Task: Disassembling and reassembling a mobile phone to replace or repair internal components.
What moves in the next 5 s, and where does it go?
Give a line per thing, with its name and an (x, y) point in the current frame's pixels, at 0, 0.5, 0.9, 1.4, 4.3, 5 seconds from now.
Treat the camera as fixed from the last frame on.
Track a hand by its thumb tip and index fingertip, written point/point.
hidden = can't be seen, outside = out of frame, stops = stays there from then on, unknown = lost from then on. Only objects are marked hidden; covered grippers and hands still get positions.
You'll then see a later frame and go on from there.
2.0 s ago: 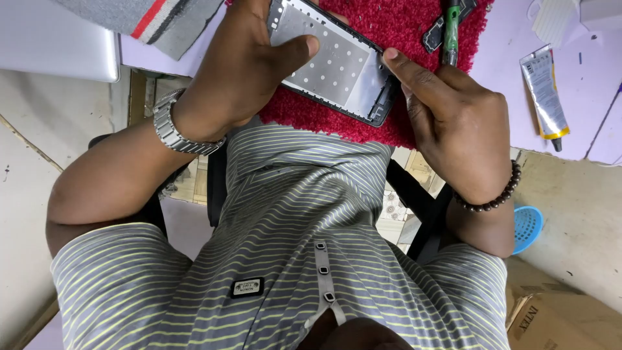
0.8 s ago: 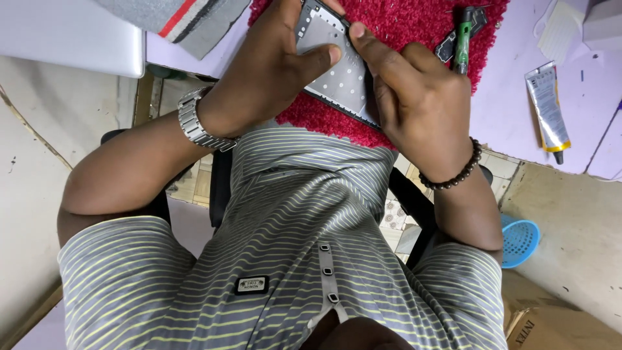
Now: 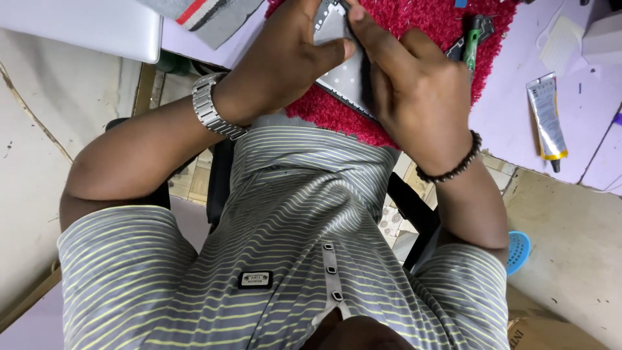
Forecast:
black phone frame with silver plate: (346, 64) (344, 61) (345, 63) (357, 67) (368, 81) (368, 87)
left hand: (353, 43)/(360, 2) (356, 45)/outside (355, 44)/outside (359, 42)/(361, 9) (392, 75)/(354, 58) (389, 78)/(348, 64)
right hand: (376, 49)/(357, 12) (369, 41)/(351, 4) (368, 36)/outside (369, 30)/(336, 16) (483, 58)/(511, 72) (455, 133)/(444, 94)

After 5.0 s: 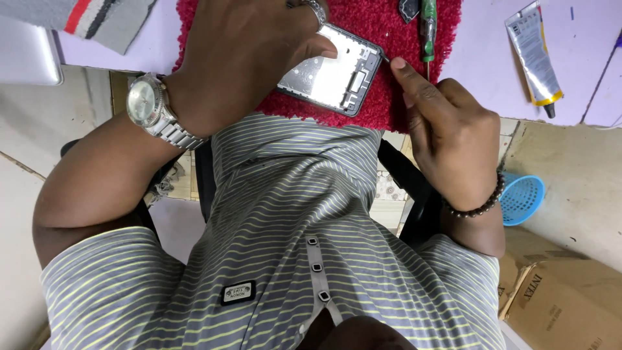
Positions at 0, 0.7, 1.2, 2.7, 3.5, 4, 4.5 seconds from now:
left hand: (339, 51)/(285, 45) (336, 51)/(293, 34) (338, 53)/(292, 41) (337, 52)/(290, 44) (334, 54)/(294, 37) (338, 54)/(292, 35) (337, 56)/(285, 57)
right hand: (422, 102)/(400, 61) (414, 123)/(392, 61) (408, 125)/(392, 76) (402, 129)/(385, 79) (405, 130)/(390, 80) (405, 114)/(394, 70) (406, 106)/(394, 66)

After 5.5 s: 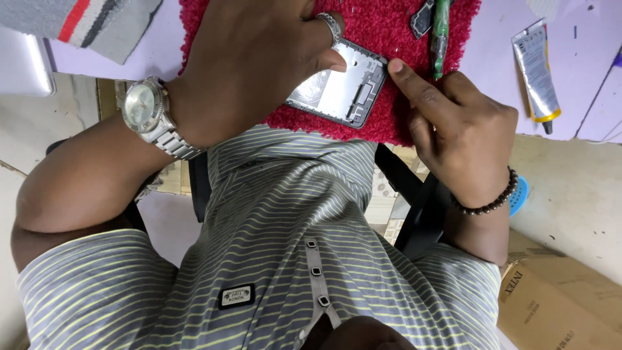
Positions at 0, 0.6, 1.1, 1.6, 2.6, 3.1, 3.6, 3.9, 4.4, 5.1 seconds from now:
black phone frame with silver plate: (321, 76) (313, 76) (314, 74) (310, 74) (313, 75) (325, 64) (338, 61) (349, 60) (357, 69) (347, 97)
small black-handled screwdriver: (386, 62) (348, 41) (367, 48) (382, 36) (412, 11) (574, 53) (452, 66) (463, 82) (485, 70) (497, 32)
left hand: (352, 57)/(285, 64) (359, 59)/(293, 57) (362, 53)/(291, 59) (360, 58)/(307, 25) (360, 46)/(295, 34) (355, 41)/(289, 51) unknown
right hand: (426, 99)/(398, 62) (396, 77)/(364, 41) (407, 84)/(375, 47) (397, 74)/(366, 39) (384, 6)/(388, 37) (573, 49)/(583, 57) (426, 92)/(415, 56) (407, 83)/(440, 44) (423, 86)/(469, 40) (432, 34)/(452, 23)

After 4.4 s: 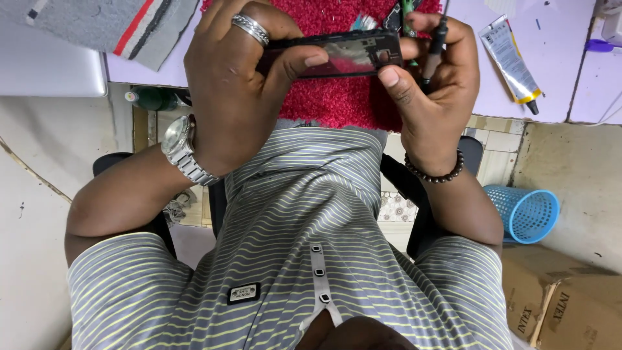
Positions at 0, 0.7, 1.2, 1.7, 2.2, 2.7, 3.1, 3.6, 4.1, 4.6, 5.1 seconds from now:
black phone frame with silver plate: (328, 55) (324, 80) (317, 76) (311, 82) (305, 85) (303, 79) (304, 82) (297, 79) (296, 88) (293, 87) (293, 91)
small black-handled screwdriver: (435, 49) (433, 14) (404, 14) (390, 28) (384, 28) (410, 52) (361, 41) (352, 34) (326, 30) (311, 22) (308, 24)
left hand: (327, 47)/(294, 41) (323, 46)/(337, 46) (320, 47)/(342, 17) (331, 49)/(327, 24) (326, 42)/(326, 20) (321, 37)/(321, 22) (323, 40)/(324, 7) (314, 34)/(318, 16) (318, 46)/(324, 29) (316, 47)/(321, 29) (325, 49)/(320, 32)
right hand: (386, 67)/(419, 28) (383, 22)/(400, 15) (368, 23)/(382, 21) (356, 34)/(375, 37) (354, 31)/(366, 26) (389, 44)/(393, 7) (380, 71)/(373, 44) (379, 59)/(362, 39) (355, 58)/(338, 35) (340, 51)/(322, 26) (340, 35)/(321, 30)

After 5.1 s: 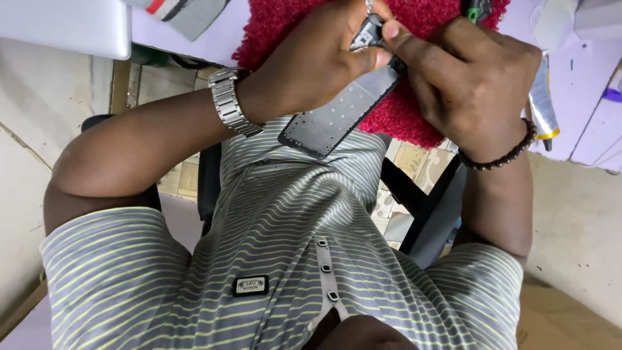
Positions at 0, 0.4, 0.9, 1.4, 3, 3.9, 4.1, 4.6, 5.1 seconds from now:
black phone frame with silver plate: (345, 91) (345, 89) (344, 91) (344, 91) (345, 94) (368, 63) (374, 71) (370, 73) (365, 69)
small black-handled screwdriver: (379, 23) (384, 27) (390, 32) (387, 29) hidden (459, 74) (465, 63) (453, 57) (406, 53)
right hand: (410, 42)/(391, 33) (420, 33)/(402, 17) (414, 52)/(403, 32) (413, 54)/(404, 30) (415, 54)/(397, 39) (421, 78)/(425, 82) (425, 70)/(435, 76) (436, 72)/(455, 46) (420, 87)/(417, 53)

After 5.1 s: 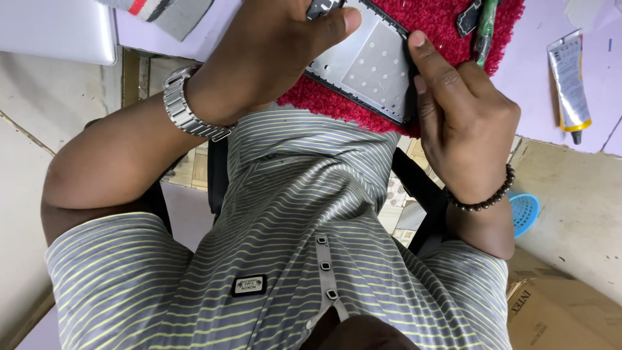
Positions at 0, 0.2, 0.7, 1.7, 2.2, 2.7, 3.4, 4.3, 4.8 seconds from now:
black phone frame with silver plate: (362, 58) (360, 58) (367, 56) (358, 60) (351, 60) (353, 64) (364, 66) (371, 68) (369, 103)
small black-handled screwdriver: (408, 37) (407, 37) (407, 36) hidden hidden hidden (405, 4) (439, 75) (453, 104)
left hand: (353, 12)/outside (352, 12)/(325, 6) (362, 11)/outside (360, 23)/(369, 2) (357, 17)/(364, 6) (361, 20)/(371, 2) (358, 21)/(373, 7) (360, 31)/outside (369, 63)/(382, 25)
right hand: (425, 75)/(421, 38) (425, 76)/(420, 38) (424, 78)/(420, 40) (408, 63)/(390, 21) (380, 42)/outside (385, 15)/outside (400, 27)/outside outside (399, 100)/(409, 112)

